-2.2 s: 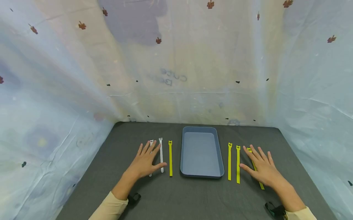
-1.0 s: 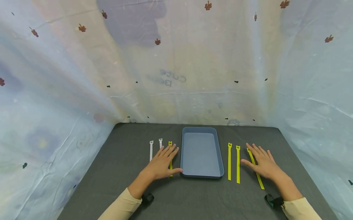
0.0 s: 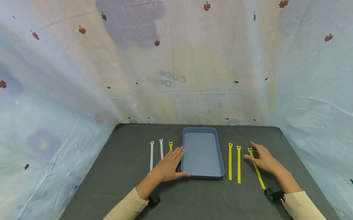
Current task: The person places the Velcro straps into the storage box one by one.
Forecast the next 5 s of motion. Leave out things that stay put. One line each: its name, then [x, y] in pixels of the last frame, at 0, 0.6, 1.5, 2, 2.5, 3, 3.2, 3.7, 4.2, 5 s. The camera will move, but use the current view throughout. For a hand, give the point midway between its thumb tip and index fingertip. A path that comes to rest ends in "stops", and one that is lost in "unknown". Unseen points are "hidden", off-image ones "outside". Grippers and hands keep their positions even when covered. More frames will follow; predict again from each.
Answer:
yellow Velcro strap: [256, 169] [256, 169] [254, 165] [255, 165] [254, 161] [248, 156] [242, 154] [232, 149] [214, 150] [194, 150]
right hand: [246, 151] [250, 152] [249, 153] [249, 153] [246, 148] [241, 140] [239, 139] [231, 134] [215, 134] [196, 135]

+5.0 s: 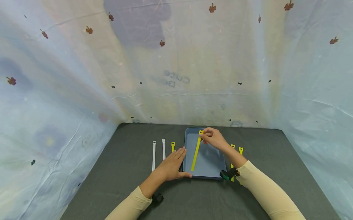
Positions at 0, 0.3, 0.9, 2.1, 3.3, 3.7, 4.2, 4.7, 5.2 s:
yellow Velcro strap: [197, 150] [194, 151] [190, 153] [188, 155] stops
right hand: [198, 136] [195, 136] [190, 139] [187, 142] [189, 141] [193, 138] [202, 138] [213, 140] [225, 141]

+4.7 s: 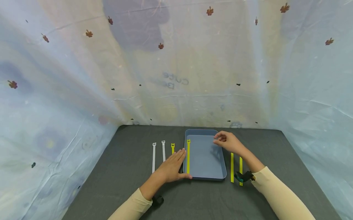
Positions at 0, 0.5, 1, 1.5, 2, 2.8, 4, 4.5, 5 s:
right hand: [212, 141] [224, 142] [235, 144] [241, 148] [242, 151] [240, 151] [240, 151] [239, 149] [234, 146]

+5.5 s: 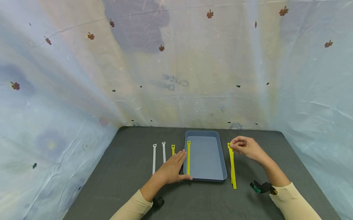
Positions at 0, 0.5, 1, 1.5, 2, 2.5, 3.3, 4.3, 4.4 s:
yellow Velcro strap: [233, 166] [223, 165] [214, 159] [206, 153] [203, 156] [197, 158] [194, 158] stops
right hand: [229, 146] [220, 146] [212, 140] [206, 134] [201, 139] [196, 141] stops

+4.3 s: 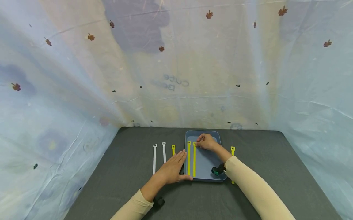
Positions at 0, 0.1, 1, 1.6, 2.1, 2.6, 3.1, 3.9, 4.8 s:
yellow Velcro strap: [233, 152] [233, 152] [233, 152] [233, 152] [233, 152] [230, 164] [231, 164] [232, 164] [235, 163]
right hand: [195, 143] [196, 143] [215, 140] [227, 145] [232, 152] [232, 155] [231, 155] [231, 154] [228, 153]

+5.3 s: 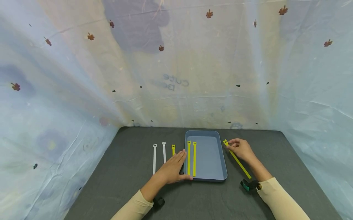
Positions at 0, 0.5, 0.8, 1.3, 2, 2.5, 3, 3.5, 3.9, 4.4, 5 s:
yellow Velcro strap: [237, 159] [236, 155] [233, 155] [229, 153] [212, 150] [206, 153] [204, 153] [202, 156] [200, 158] stops
right hand: [227, 147] [229, 142] [229, 140] [227, 137] [213, 138] [206, 140] [203, 140] [200, 143] [199, 146] stops

